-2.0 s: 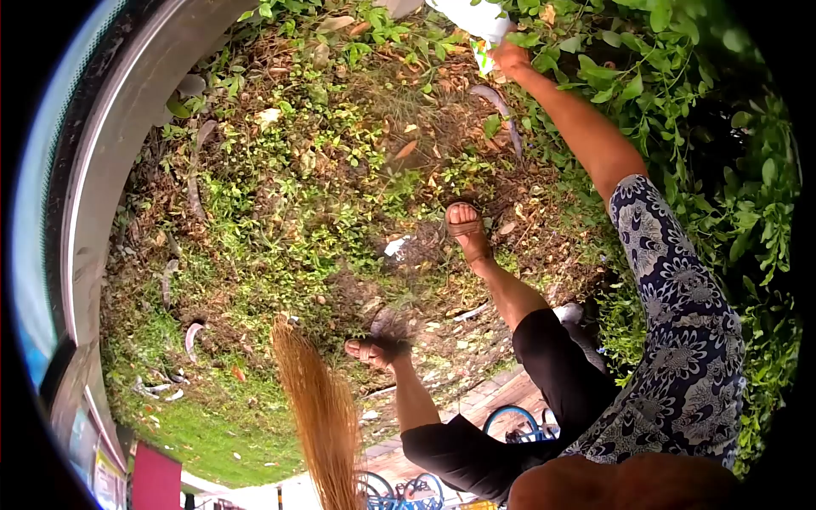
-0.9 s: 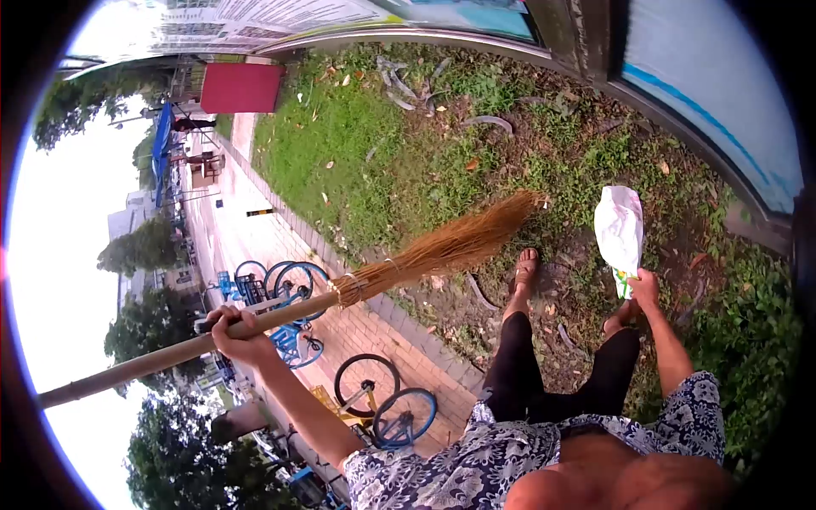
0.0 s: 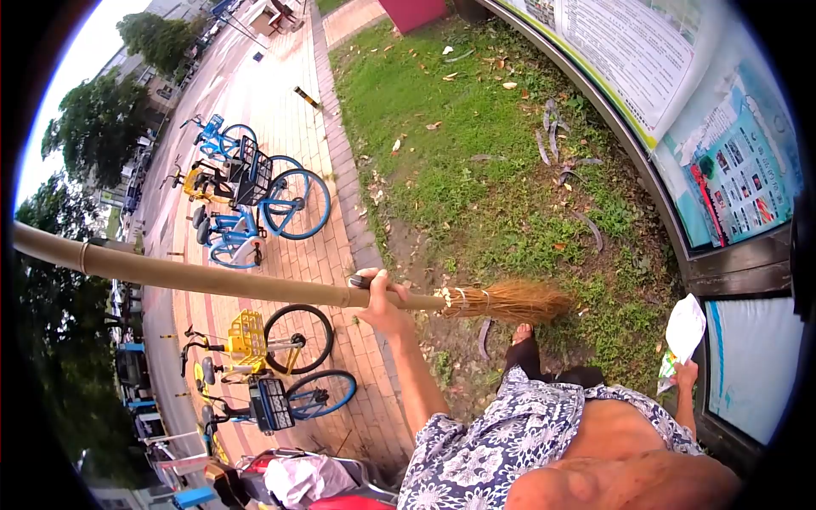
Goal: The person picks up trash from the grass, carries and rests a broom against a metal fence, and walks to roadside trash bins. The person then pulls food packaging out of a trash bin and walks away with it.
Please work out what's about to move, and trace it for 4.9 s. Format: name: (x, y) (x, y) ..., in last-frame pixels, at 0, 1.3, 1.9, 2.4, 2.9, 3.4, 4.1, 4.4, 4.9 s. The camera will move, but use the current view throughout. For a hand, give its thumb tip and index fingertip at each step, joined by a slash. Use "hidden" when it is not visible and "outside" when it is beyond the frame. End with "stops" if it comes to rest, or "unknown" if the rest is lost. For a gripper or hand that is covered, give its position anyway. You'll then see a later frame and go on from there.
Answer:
white plastic bag with green wrapper: (683, 335) (632, 147) (568, 98) (505, 62) (454, 27) (433, 17) (394, 15) (371, 11) (345, 2)
straw broom with bamboo handle: (408, 301) (379, 234) (331, 126) (322, 82) (369, 49) (348, 56) (304, 51) (306, 46) (301, 33)
cleaver with black handle: (370, 283) (330, 232) (305, 121) (324, 89) (350, 60) (338, 62) (308, 51) (303, 44) (297, 34)
left hand: (382, 273)/(375, 274) (340, 219)/(333, 225) (314, 116)/(313, 125) (336, 80)/(330, 83) (371, 51)/(368, 52) (353, 54)/(353, 57) (313, 48)/(312, 50) (317, 43)/(317, 43) (307, 32)/(307, 33)
right hand: (678, 363)/(678, 359) (648, 171)/(653, 171) (585, 110)/(589, 109) (525, 65)/(528, 64) (466, 23)/(469, 22) (441, 16)/(444, 15) (398, 12)/(400, 11) (375, 9)/(377, 8) (352, 0)/(355, 0)

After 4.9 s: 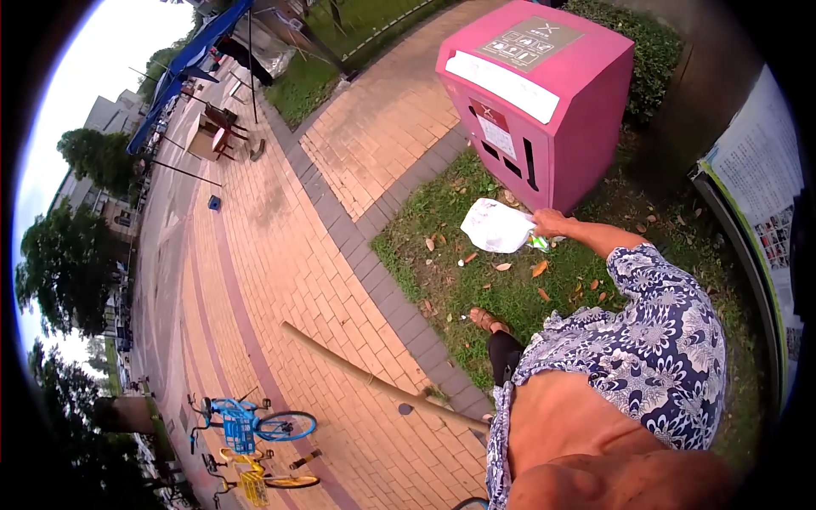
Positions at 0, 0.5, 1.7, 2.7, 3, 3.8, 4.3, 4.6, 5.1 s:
white plastic bag with green wrapper: (500, 227) (503, 215) (375, 109) (296, 76) (291, 65) (292, 66) (281, 53) (286, 57) (274, 73)
straw broom with bamboo handle: (440, 412) (328, 337) (254, 167) (199, 98) (205, 80) (217, 57) (240, 45) (253, 45) (271, 47)
cleaver with black handle: (439, 429) (344, 332) (258, 163) (185, 94) (195, 77) (215, 53) (241, 40) (255, 39) (273, 42)
left hand: (473, 418)/(473, 421) (351, 333)/(351, 334) (260, 163)/(259, 164) (190, 93)/(188, 92) (198, 77)/(197, 76) (217, 53)/(215, 53) (246, 40)/(245, 39) (256, 43)/(255, 42) (271, 47)/(271, 46)
right hand: (538, 234)/(540, 227) (510, 218)/(517, 215) (376, 110)/(380, 107) (300, 73)/(302, 72) (294, 65)/(297, 65) (292, 67)/(293, 66) (282, 50)/(283, 51) (283, 60)/(283, 60) (267, 73)/(267, 73)

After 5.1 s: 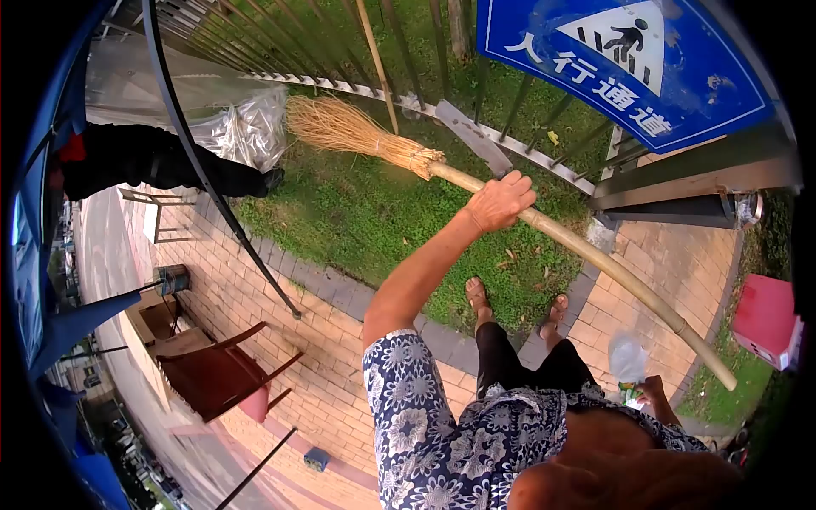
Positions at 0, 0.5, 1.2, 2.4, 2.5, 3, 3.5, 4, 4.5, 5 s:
white plastic bag with green wrapper: (627, 363) (604, 364) (592, 334) (634, 310) (634, 309) (653, 301) (629, 291) (597, 275) (569, 307) (537, 342)
straw broom with bamboo handle: (459, 178) (467, 182) (474, 170) (691, 111) (699, 119) (694, 133) (667, 173) stops
cleaver with black handle: (478, 142) (484, 154) (498, 137) (683, 127) (691, 136) (680, 134) (616, 165) (431, 429) (394, 448) (365, 418)
left hand: (519, 206)/(524, 202) (505, 191)/(510, 187) (532, 175)/(536, 172) (757, 183)/(755, 159) (759, 185)/(755, 169) (749, 181)/(738, 156) (699, 179)/(683, 173) (447, 399)/(445, 403) (402, 437)/(403, 441) (367, 417)/(368, 418)
right hand: (635, 389)/(638, 391) (612, 389)/(614, 391) (603, 361)/(605, 360) (634, 340)/(636, 343) (637, 337)/(639, 340) (650, 330)/(651, 334) (639, 314)/(642, 315) (619, 283)/(625, 282) (590, 321)/(597, 320) (558, 351)/(563, 347)

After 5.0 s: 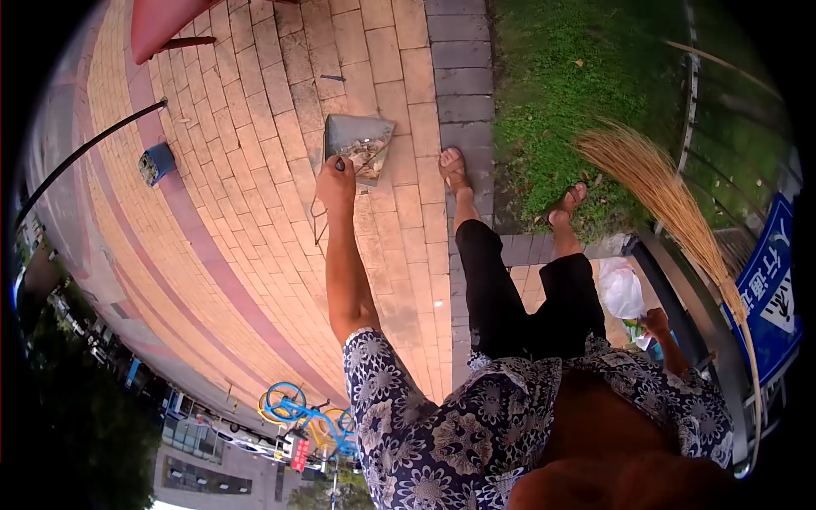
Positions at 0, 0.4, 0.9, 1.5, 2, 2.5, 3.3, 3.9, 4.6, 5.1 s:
white plastic bag with green wrapper: (622, 292) (614, 274) (626, 262) (621, 293) (629, 292) (611, 300) (681, 255) (588, 310) (676, 297) (683, 309)
cleaver with black handle: (351, 159) (348, 154) (359, 141) (477, 100) (644, 22) (659, 20) (639, 11) stops
metal dustpan with wire handle: (357, 148) (357, 148) (358, 148) (440, 103) (625, 14) (654, 16) (643, 12) stops
left hand: (347, 158)/(341, 160) (340, 163)/(333, 164) (338, 200)/(339, 204) (510, 122)/(508, 130) (721, 37)/(719, 40) unknown
right hand: (642, 322)/(644, 323) (628, 311)/(632, 314) (640, 304)/(644, 307) (629, 326)/(631, 322) (623, 327)/(622, 328) (611, 339)/(610, 343) (667, 280)/(661, 280) (579, 318)/(578, 320) (653, 317)/(654, 320) (695, 333)/(698, 334)

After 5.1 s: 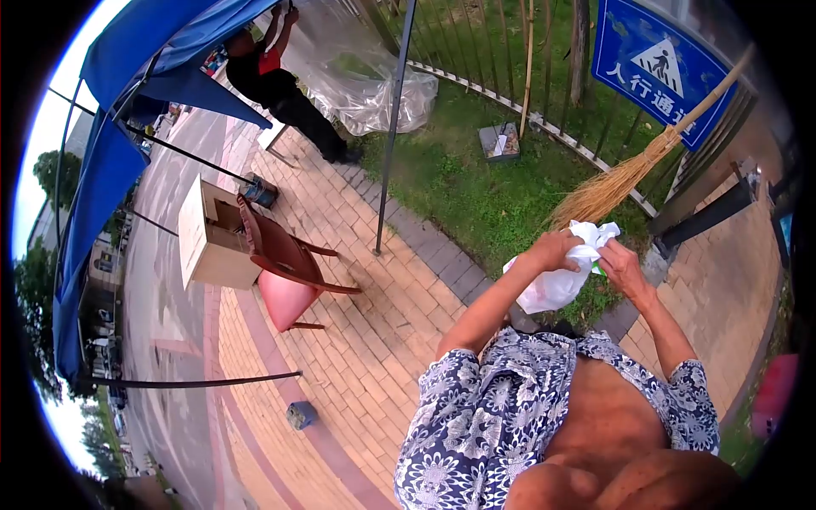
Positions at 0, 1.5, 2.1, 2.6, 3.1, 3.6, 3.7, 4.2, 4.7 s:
white plastic bag with green wrapper: (561, 270) (534, 242) (555, 246) (539, 246) (538, 249) (607, 276) (618, 285) (627, 315) (632, 300)
left hand: (575, 272)/(583, 244) (546, 229)/(544, 211) (561, 237)/(562, 223) (546, 237)/(551, 226) (547, 247)/(561, 244) (600, 261)/(627, 265) (622, 270)/(647, 269) (634, 290)/(643, 291) (646, 284)/(637, 273)
right hand: (603, 261)/(604, 257) (548, 237)/(542, 232) (564, 242)/(557, 236) (566, 251)/(564, 236) (571, 239)/(568, 220) (618, 284)/(614, 266) (627, 295)/(625, 279) (640, 315)/(641, 309) (648, 292)/(651, 287)

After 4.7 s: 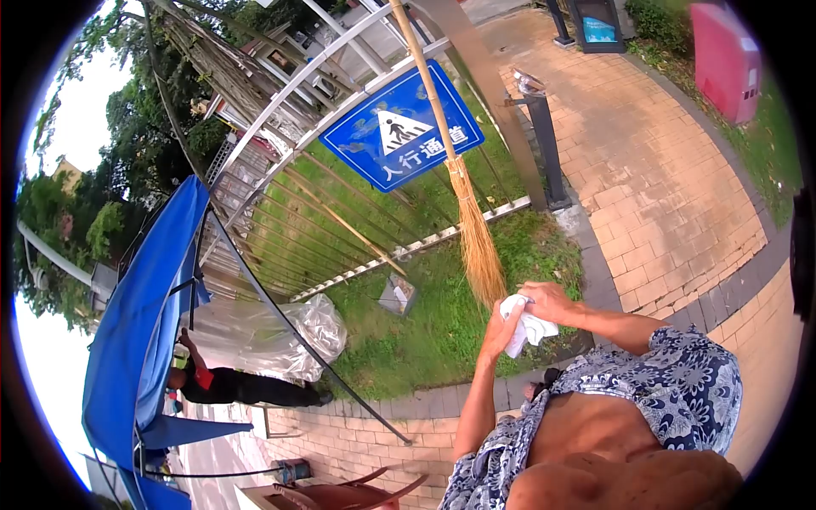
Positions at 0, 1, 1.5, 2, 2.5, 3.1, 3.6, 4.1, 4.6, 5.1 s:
white plastic bag with green wrapper: (525, 323) (460, 391) (429, 428) (465, 452) outside outside outside outside outside outside
left hand: (519, 304)/(513, 299) (451, 386)/(449, 383) (431, 425)/(426, 416) (460, 457)/(458, 457) outside/(476, 509) outside outside outside unknown
right hand: (525, 306)/(525, 299) (458, 384)/(450, 376) (441, 421)/(431, 414) (468, 446)/(458, 446) (476, 503)/(471, 504) outside outside outside outside outside

